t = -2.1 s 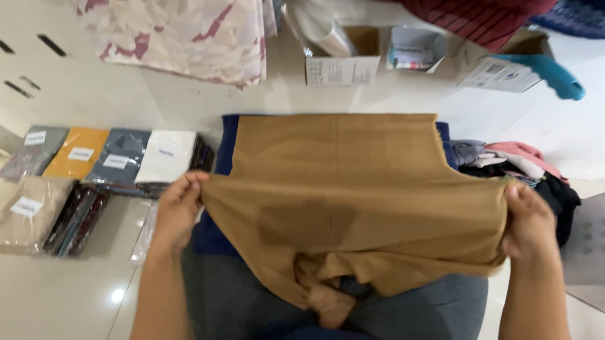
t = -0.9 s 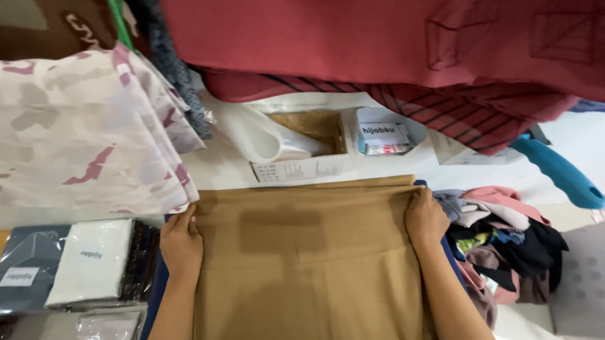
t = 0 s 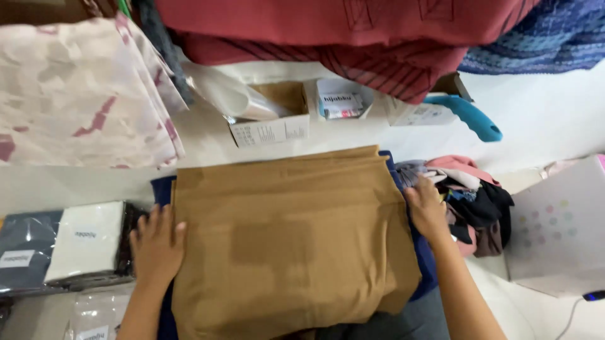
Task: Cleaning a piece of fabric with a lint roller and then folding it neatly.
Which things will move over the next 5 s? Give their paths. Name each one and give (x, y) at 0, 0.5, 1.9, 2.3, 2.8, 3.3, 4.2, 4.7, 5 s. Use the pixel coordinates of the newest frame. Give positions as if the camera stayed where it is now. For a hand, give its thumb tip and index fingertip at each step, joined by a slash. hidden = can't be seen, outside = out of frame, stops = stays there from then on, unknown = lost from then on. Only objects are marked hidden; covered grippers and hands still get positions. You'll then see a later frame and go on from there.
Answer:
tan fabric: (291, 244) (287, 248) (299, 248) (305, 242) (304, 250) (302, 244) (302, 241) (309, 243) (307, 241)
blue-handled lint roller: (461, 110) (461, 110) (461, 110) (461, 110) (445, 98) (300, 285) (312, 304) (217, 193) (300, 273)
left hand: (183, 229)/(169, 211) (179, 320)/outside (263, 266)/(254, 242) (208, 271)/(190, 250) (210, 271)/(190, 248) (116, 301)/(130, 277) (187, 266)/(183, 253) (205, 258)/(190, 240) (208, 260)/(192, 239)
right hand: (408, 195)/(411, 187) (406, 283)/(421, 307) (293, 267)/(289, 243) (406, 232)/(411, 217) (447, 103)/(457, 93) (333, 306)/(323, 284) (335, 332)/(325, 311) (231, 212)/(228, 195) (319, 303)/(314, 281)

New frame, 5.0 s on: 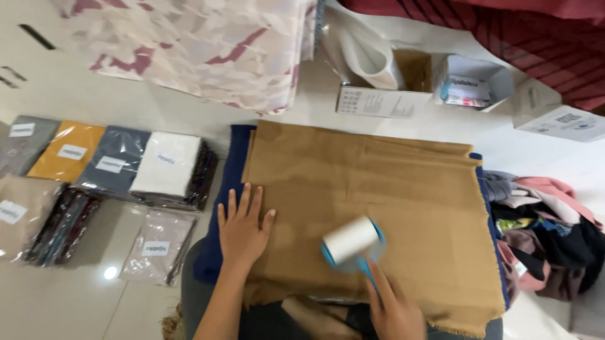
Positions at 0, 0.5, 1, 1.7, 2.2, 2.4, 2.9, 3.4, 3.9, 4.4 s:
tan fabric: (367, 222) (365, 226) (366, 225) (355, 229) (354, 216) (344, 216) (344, 218) (344, 217) (371, 209) (349, 226)
blue-handled lint roller: (356, 250) (366, 185) (395, 246) (408, 160) (462, 305) (470, 235) (470, 200) (502, 306) outside outside
left hand: (273, 212)/(259, 188) (274, 214)/(260, 190) (274, 214)/(260, 190) (273, 215)/(259, 191) (272, 214)/(259, 189) (271, 214)/(258, 189) (270, 215)/(257, 189) (268, 211)/(254, 188) (276, 220)/(274, 210) (224, 242)/(224, 238)
right hand: (368, 284)/(370, 262) (366, 211)/(373, 190) (402, 280)/(406, 257) (413, 185)/(418, 165) outside/(478, 311) (470, 267)/(479, 244) (472, 229)/(481, 207) outside/(524, 318) outside (530, 281)/(520, 280)

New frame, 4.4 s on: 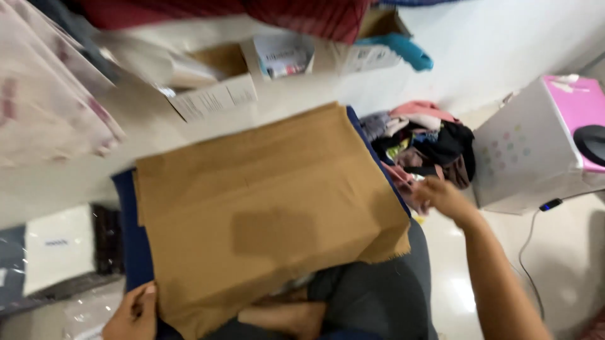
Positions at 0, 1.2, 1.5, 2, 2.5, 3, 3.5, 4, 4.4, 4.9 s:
tan fabric: (269, 212) (262, 177) (247, 148) (267, 188) (262, 194) (258, 196) (267, 198) (267, 193) stops
blue-handled lint roller: (397, 46) (397, 46) (397, 46) (397, 46) (397, 46) (397, 46) (397, 46) (384, 103) (232, 249) (281, 216)
left hand: (150, 287)/(150, 284) (112, 216)/(114, 215) (71, 196)/(71, 202) (163, 277)/(164, 283) (165, 270)/(154, 254) (181, 246)/(167, 227) (165, 254)/(149, 235) (166, 256)/(147, 236) (155, 261)/(151, 239) (157, 262)/(153, 240)
right hand: (418, 185)/(414, 188) (389, 122)/(390, 111) (394, 94)/(397, 90) (395, 193)/(392, 188) (365, 196)/(359, 184) (348, 186)/(352, 162) (413, 21)/(419, 14) (359, 117)/(357, 99) (254, 243)/(241, 242) (309, 208)/(291, 209)

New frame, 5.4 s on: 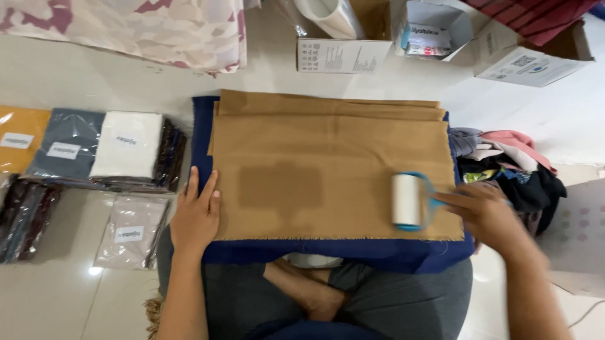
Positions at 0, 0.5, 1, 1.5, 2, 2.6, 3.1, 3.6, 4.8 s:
tan fabric: (333, 168) (335, 168) (324, 167) (335, 168) (332, 170) (330, 167) (316, 166) (318, 159) (304, 164)
blue-handled lint roller: (421, 201) (271, 199) (471, 214) (288, 221) (406, 216) (441, 223) (414, 113) (436, 243) (409, 138)
left hand: (217, 192)/(215, 172) (216, 190)/(215, 170) (215, 190)/(215, 170) (215, 192)/(214, 170) (217, 192)/(216, 171) (264, 188)/(258, 163) (293, 191)/(286, 163) (292, 191)/(285, 163) (273, 192)/(264, 176)
right hand: (460, 213)/(435, 197) (300, 197)/(282, 190) (510, 225)/(486, 210) (316, 219)/(294, 214) (440, 224)/(424, 213) (454, 250)/(463, 224) (421, 131)/(426, 114) (446, 268)/(458, 243) (416, 159)/(426, 140)

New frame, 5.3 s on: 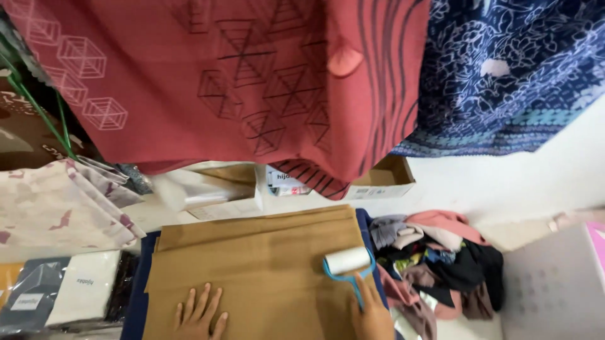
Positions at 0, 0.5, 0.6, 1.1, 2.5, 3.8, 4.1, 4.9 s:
tan fabric: (260, 279) (255, 278) (255, 277) (244, 289) (251, 266) (257, 242) (261, 314) outside
blue-handled lint roller: (351, 269) (385, 275) (387, 226) (375, 178) (370, 201) stops
left hand: (226, 314)/(219, 288) (219, 313)/(212, 288) (218, 312)/(211, 288) (194, 329)/(200, 315) (166, 302)/(167, 291) (169, 248)/(166, 241) (150, 299)/(145, 294) outside
right hand: (354, 301)/(358, 275) (397, 313)/(404, 289) (398, 263)/(408, 236) (378, 191)/(386, 168) (338, 310)/(332, 304) (342, 221)/(349, 220) (373, 278)/(383, 278) outside

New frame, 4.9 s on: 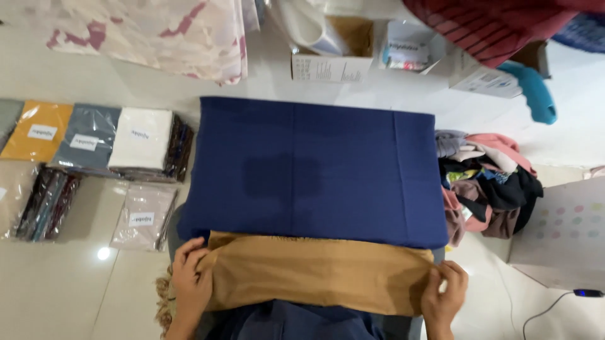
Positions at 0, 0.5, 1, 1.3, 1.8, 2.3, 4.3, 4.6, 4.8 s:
tan fabric: (320, 274) (328, 209) (323, 190) (329, 182) (324, 192) (326, 198) (334, 193) stops
blue-handled lint roller: (529, 87) (529, 87) (529, 87) (529, 87) (529, 87) (529, 87) hidden hidden (273, 209)
left hand: (210, 257)/(209, 251) (216, 113)/(210, 119) (238, 121)/(227, 126) (253, 124)/(252, 117) (249, 136)/(243, 120) (302, 169)/(300, 148) (234, 207)/(227, 186) (225, 190)/(216, 174) (223, 189)/(214, 172)
right hand: (440, 269)/(438, 269) (463, 131)/(466, 132) (416, 135)/(422, 138) (375, 142)/(382, 133) (399, 137)/(407, 123) (324, 173)/(326, 153) (488, 156)/(483, 138) unknown

